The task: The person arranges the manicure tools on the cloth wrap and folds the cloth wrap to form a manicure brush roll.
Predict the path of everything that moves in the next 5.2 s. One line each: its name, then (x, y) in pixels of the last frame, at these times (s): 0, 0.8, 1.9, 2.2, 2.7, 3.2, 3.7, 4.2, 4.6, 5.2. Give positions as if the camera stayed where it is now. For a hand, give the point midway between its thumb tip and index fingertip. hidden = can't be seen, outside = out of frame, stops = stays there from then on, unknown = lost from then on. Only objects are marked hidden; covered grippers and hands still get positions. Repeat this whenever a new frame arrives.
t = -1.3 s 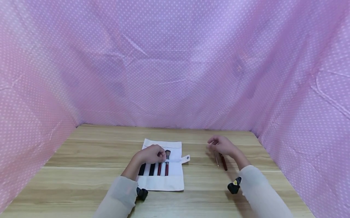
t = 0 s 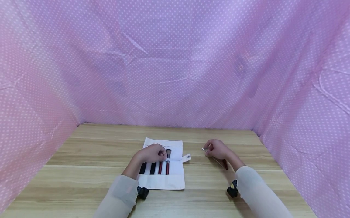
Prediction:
thin metal cuticle pusher: (211, 156) (204, 152) (178, 136) (175, 139) (173, 146) (173, 151) (173, 158) (173, 163) stops
left hand: (163, 160) (164, 159) (170, 162) stops
right hand: (205, 153) (199, 143) (176, 126) (173, 130) (172, 136) (171, 142) (171, 146) (173, 151) (175, 149) (200, 140)

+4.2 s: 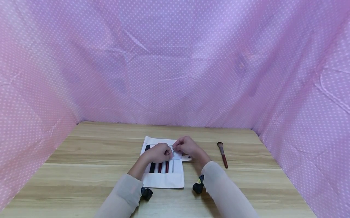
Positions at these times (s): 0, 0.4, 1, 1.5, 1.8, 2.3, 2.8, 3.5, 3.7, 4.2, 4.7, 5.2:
red-handled brush: (223, 155) (223, 155) (223, 155) (222, 154) (223, 155) (221, 154) (216, 151) (194, 136) (188, 134) (179, 133) (177, 140) (178, 146)
right hand: (173, 150) (175, 147) (199, 139) (219, 144) (220, 146) (217, 147) (210, 145) (189, 131) (184, 129) (176, 127) (175, 132) (176, 138)

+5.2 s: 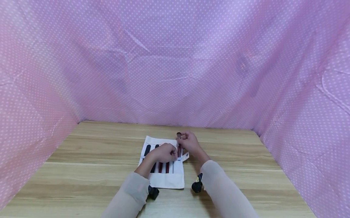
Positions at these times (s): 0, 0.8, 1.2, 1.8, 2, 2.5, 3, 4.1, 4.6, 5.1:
white cloth wrap: (162, 163) (162, 163) (162, 163) (162, 163) (162, 163) (162, 163) (162, 163) (160, 163) (162, 165) (170, 167)
red-handled brush: (179, 147) (179, 155) (178, 157) (180, 161) (182, 162) (184, 157) stops
left hand: (174, 161) (174, 160) (174, 160) (175, 160) (175, 160) (175, 160) (171, 152) (166, 152) (164, 153) (159, 161)
right hand: (177, 139) (177, 147) (177, 148) (177, 152) (177, 151) (181, 146) (182, 143) (158, 184) (169, 184) (190, 173)

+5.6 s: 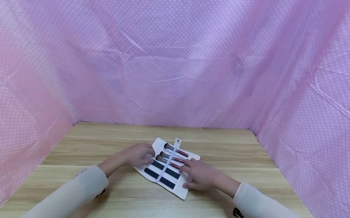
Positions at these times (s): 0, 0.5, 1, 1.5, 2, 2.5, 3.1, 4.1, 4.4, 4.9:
white cloth wrap: (167, 167) (177, 167) (179, 167) (178, 166) (178, 166) (178, 161) stops
left hand: (151, 161) (156, 172) (156, 173) (156, 172) (153, 182) (154, 175) (156, 159) (159, 160) (164, 165) (163, 171)
right hand: (180, 181) (195, 169) (199, 170) (199, 172) (198, 186) (199, 174) (199, 162) (197, 158) (192, 164) (193, 169)

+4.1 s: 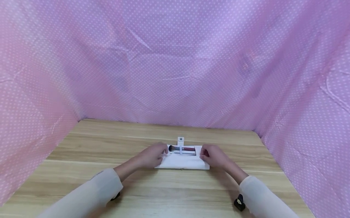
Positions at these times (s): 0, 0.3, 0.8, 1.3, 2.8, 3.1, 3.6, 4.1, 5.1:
left hand: (162, 158) (168, 163) (166, 170) (169, 156) (174, 154) stops
right hand: (201, 158) (196, 164) (196, 169) (195, 157) (185, 154) (185, 154) (181, 144) (181, 144) (181, 147)

